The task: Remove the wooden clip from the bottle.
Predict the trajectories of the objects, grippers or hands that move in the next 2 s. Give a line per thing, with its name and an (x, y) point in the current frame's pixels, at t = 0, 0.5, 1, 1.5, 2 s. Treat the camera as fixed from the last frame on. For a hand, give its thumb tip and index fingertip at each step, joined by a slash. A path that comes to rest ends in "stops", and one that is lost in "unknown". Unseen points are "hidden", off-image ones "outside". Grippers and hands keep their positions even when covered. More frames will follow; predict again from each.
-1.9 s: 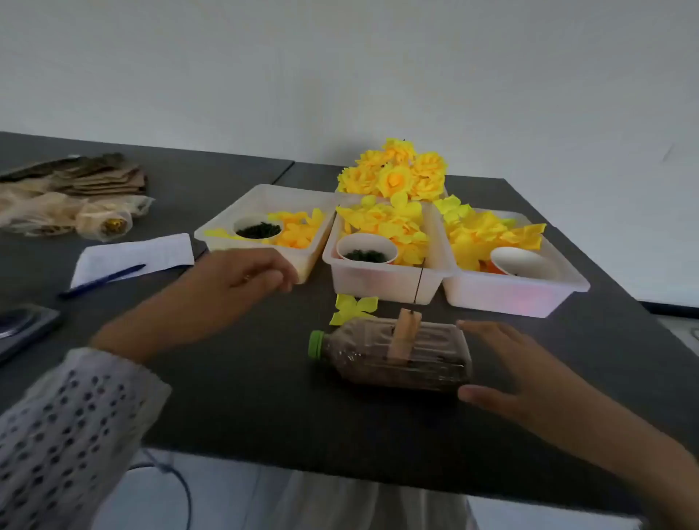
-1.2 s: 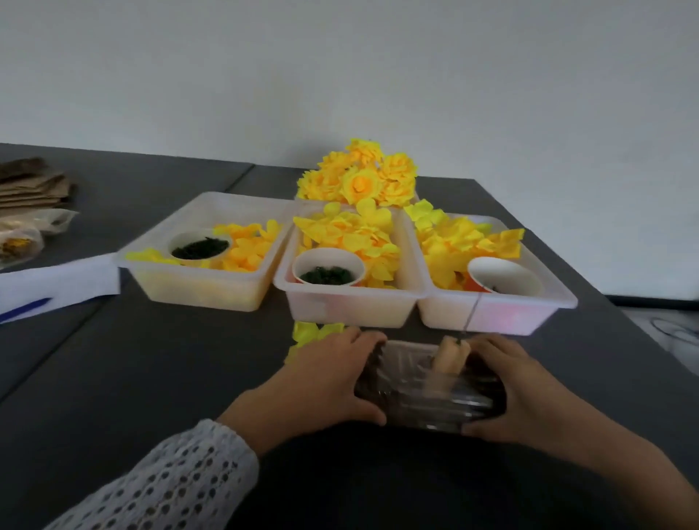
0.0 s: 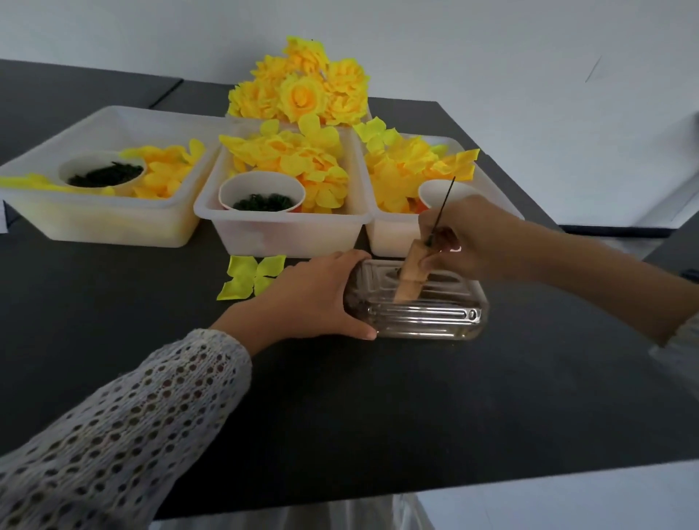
left hand: (379, 334)/(370, 256) (378, 336)/(368, 255) (405, 327)/(395, 257) (411, 269)/(401, 259) (413, 271)/(403, 261)
right hand: (417, 266)/(433, 252) (414, 275)/(426, 259) (414, 279)/(425, 259) (408, 280)/(418, 263) (419, 281)/(432, 269)

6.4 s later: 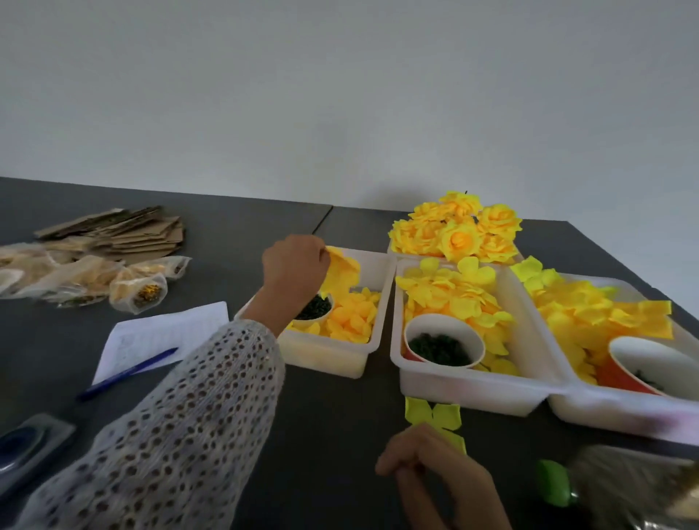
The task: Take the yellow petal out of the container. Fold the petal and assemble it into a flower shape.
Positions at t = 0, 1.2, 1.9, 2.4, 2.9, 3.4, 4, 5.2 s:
small orange four-lobed petal: (339, 273) (451, 471) (458, 473) (454, 472) (453, 473) (456, 472) (463, 477) (477, 458)
left hand: (322, 244)/(315, 259) (457, 487)/(454, 459) (473, 454)/(460, 446) (460, 450)/(461, 446) (466, 456)/(464, 449) (465, 457)/(464, 451) (463, 457)/(461, 461) (469, 458)/(454, 450)
right hand: (392, 469)/(377, 490) (450, 484)/(442, 470) (459, 464)/(445, 460) (459, 467)/(447, 465) (457, 468)/(445, 463) (458, 467)/(442, 464) (461, 453)/(455, 468) (470, 454)/(465, 471)

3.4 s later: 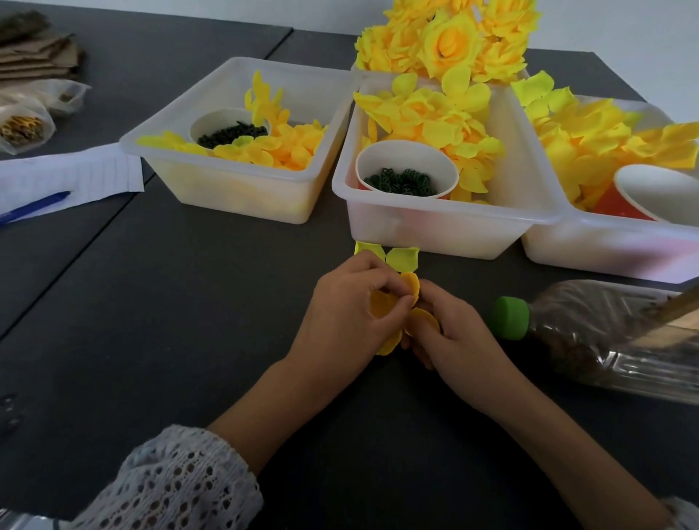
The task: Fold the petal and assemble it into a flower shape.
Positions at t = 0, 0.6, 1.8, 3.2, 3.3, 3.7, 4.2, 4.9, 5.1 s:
small orange four-lobed petal: (400, 313) (407, 317) (427, 297) (421, 319) (419, 321) (424, 314) (421, 293) (417, 287) (415, 285)
left hand: (412, 297)/(412, 291) (410, 297)/(407, 300) (417, 298)/(401, 291) (414, 286)/(410, 305) (415, 287)/(411, 306) (415, 283)/(407, 304) (419, 293)/(409, 298) (385, 266)/(384, 286) (386, 264)/(391, 282)
right hand: (404, 308)/(384, 304) (408, 293)/(398, 308) (420, 294)/(410, 310) (425, 286)/(412, 313) (424, 286)/(411, 314) (425, 291)/(416, 308) (417, 287)/(421, 304) (423, 285)/(407, 288) (421, 283)/(408, 287)

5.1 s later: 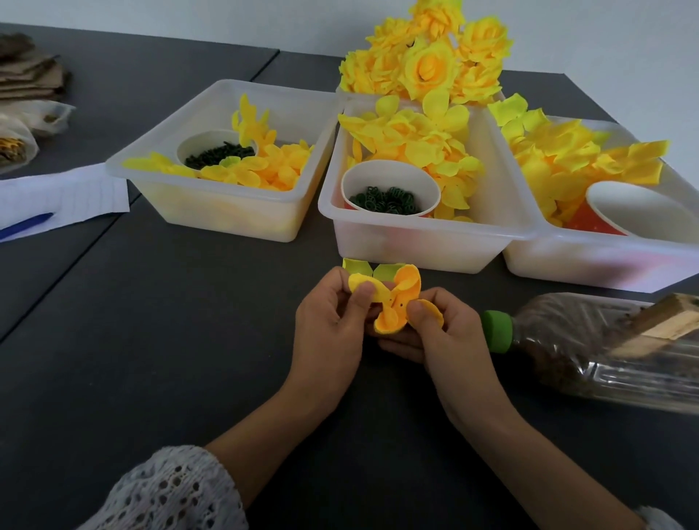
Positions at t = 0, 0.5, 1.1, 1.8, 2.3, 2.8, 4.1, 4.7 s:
small orange four-lobed petal: (401, 302) (404, 314) (412, 297) (418, 306) (429, 294) (433, 294) (414, 308) (408, 297)
small yellow fabric petal: (369, 287) (386, 304) (381, 292) (385, 294) (411, 322) (416, 326) (368, 320) (356, 307)
left hand: (372, 282)/(377, 299) (403, 308)/(384, 324) (391, 290)/(379, 306) (390, 294)/(387, 312) (425, 326)/(434, 300) (423, 327)/(442, 304) (398, 293)/(389, 312) (404, 292)/(373, 300)
right hand: (406, 299)/(394, 304) (417, 289)/(406, 304) (376, 299)/(380, 281) (391, 284)/(395, 295) (397, 304)/(401, 308) (393, 311)/(396, 309) (402, 281)/(426, 280) (388, 297)/(392, 321)

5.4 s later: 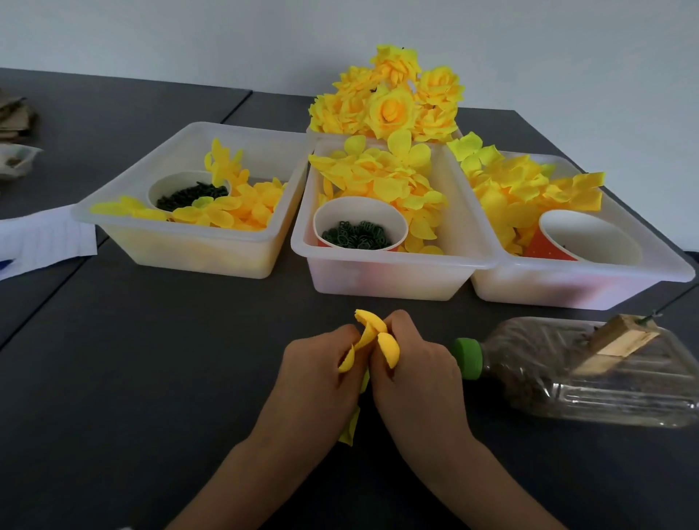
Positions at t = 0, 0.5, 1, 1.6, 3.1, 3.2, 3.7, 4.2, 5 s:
small orange four-lobed petal: (374, 334) (381, 334) (356, 336) (356, 328) hidden hidden hidden hidden (339, 356)
small yellow fabric petal: (349, 357) (372, 365) (324, 310) (340, 321) (366, 347) (367, 350) (378, 349) (380, 352) (367, 327)
left hand: (361, 340)/(375, 352) (397, 346)/(389, 377) (335, 300)/(349, 308) (361, 318)/(353, 302) (373, 328)/(373, 313) (369, 325)/(372, 310) (370, 332)/(376, 309) (375, 335)/(378, 313) (349, 321)/(359, 322)
right hand: (363, 341)/(367, 340) (356, 355)/(363, 364) (361, 328)/(374, 314) (368, 336)/(367, 359) (371, 328)/(365, 335) (369, 330)/(364, 332) (379, 324)/(374, 331) (378, 323)/(374, 329) (411, 321)/(401, 330)

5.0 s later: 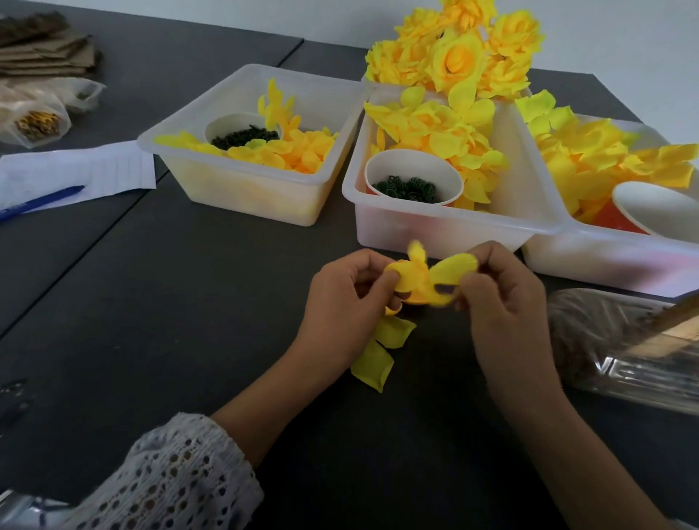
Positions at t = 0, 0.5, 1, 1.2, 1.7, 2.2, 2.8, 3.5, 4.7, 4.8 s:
small yellow fabric petal: (413, 278) (411, 258) (403, 265) (377, 248) (361, 274) (375, 273) (381, 282) (376, 283) (300, 247) (296, 243)
lemon-yellow rounded fabric petal: (452, 271) (481, 258) (431, 253) (401, 250) (397, 278) (403, 297) (413, 304) (384, 320) (386, 154) (348, 103)
left hand: (394, 272)/(404, 273) (366, 250)/(374, 258) (394, 239)/(390, 254) (389, 246)/(379, 232) (367, 271)/(366, 249) (385, 286)/(363, 239) (379, 280)/(362, 240) (376, 284)/(363, 270) (286, 231)/(280, 212) (282, 226)/(272, 209)
right hand: (461, 275)/(449, 283) (499, 263)/(482, 242) (438, 252)/(429, 262) (406, 250)/(401, 260) (413, 272)/(404, 279) (375, 285)/(375, 279) (400, 298)/(409, 307) (373, 283)/(390, 275) (376, 141)/(384, 127) (343, 90)/(359, 82)

